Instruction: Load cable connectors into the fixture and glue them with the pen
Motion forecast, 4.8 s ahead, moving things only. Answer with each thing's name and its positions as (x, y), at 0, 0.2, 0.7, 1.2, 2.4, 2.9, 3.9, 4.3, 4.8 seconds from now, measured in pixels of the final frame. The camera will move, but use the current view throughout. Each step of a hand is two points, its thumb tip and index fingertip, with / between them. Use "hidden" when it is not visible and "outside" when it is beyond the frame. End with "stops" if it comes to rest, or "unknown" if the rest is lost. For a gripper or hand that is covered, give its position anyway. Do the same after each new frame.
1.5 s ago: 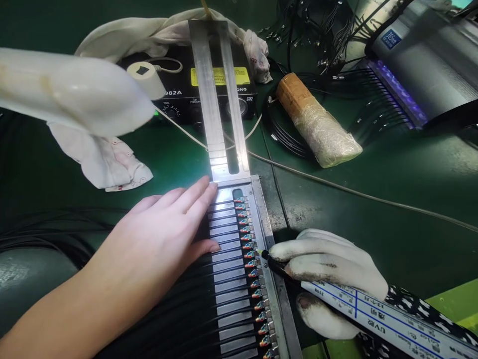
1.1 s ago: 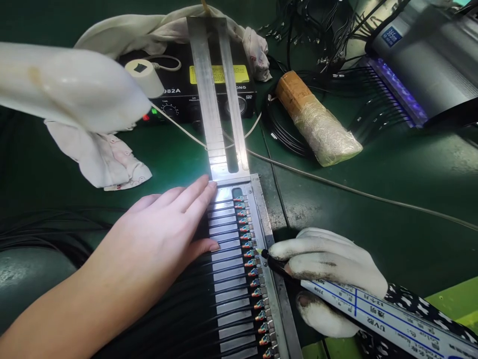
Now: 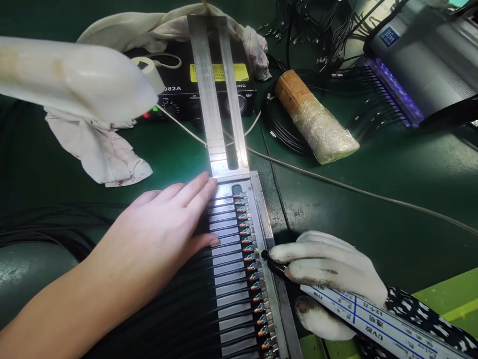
UV glue pen with white and blue label: (356, 310) (355, 310) (357, 311) (354, 306) (365, 328) (360, 320) (372, 344) (375, 349) (369, 338)
right hand: (295, 291)/(288, 282) (294, 290)/(289, 283) (305, 295)/(290, 287) (295, 288)/(288, 279) (311, 303)/(294, 298) (295, 298)/(290, 290) (318, 334)/(296, 310) (323, 340)/(297, 312) (317, 324)/(297, 307)

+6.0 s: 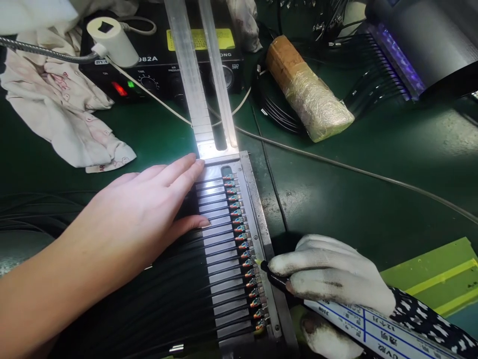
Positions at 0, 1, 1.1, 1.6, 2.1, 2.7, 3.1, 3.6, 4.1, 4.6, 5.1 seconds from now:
UV glue pen with white and blue label: (364, 327) (388, 352) (382, 355) (368, 345) (371, 349) (381, 354) outside outside outside outside outside
left hand: (213, 213)/(203, 165) (206, 212)/(205, 166) (206, 213)/(206, 165) (206, 211)/(204, 165) (204, 215)/(206, 164) stops
right hand: (311, 320)/(293, 298) (322, 333)/(299, 314) (322, 326)/(297, 319) (316, 321)/(292, 310) (322, 320)/(292, 314) (329, 351)/(299, 316) (327, 354)/(295, 327) (327, 348)/(298, 333) (338, 345)/(299, 330) (323, 357)/(298, 327) outside/(301, 329)

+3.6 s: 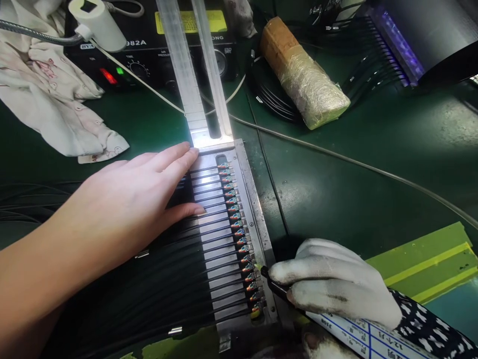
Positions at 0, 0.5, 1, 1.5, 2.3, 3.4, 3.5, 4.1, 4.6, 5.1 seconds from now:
UV glue pen with white and blue label: (369, 337) (368, 336) (372, 346) (373, 343) outside outside outside outside outside outside
right hand: (317, 319)/(291, 310) (327, 315)/(292, 307) (313, 328)/(291, 304) (320, 340)/(294, 305) outside/(304, 324) outside/(297, 331) outside/(297, 329) outside/(292, 323) outside/(309, 347) outside/(297, 337)

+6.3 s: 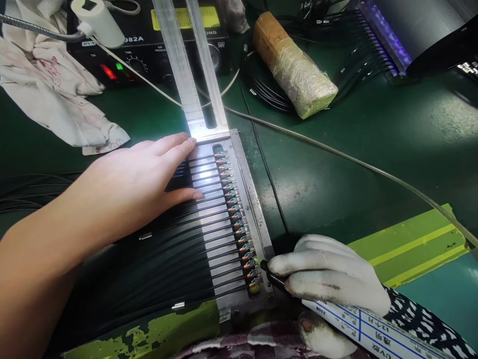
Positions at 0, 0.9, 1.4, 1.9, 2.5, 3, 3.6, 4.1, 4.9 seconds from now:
UV glue pen with white and blue label: (359, 326) outside (369, 354) (370, 357) (366, 349) (364, 346) (369, 355) outside outside
right hand: (312, 329)/(287, 298) (304, 350)/(294, 316) (318, 350)/(294, 318) (300, 351)/(295, 318) (308, 343)/(292, 313) (306, 338)/(289, 309) outside/(293, 316) (315, 346)/(305, 331) outside/(301, 331)

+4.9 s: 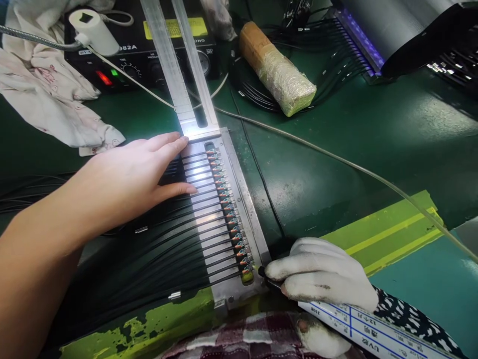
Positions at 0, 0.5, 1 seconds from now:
right hand: (288, 341)/(287, 303) (288, 332)/(284, 299) (291, 331)/(282, 297)

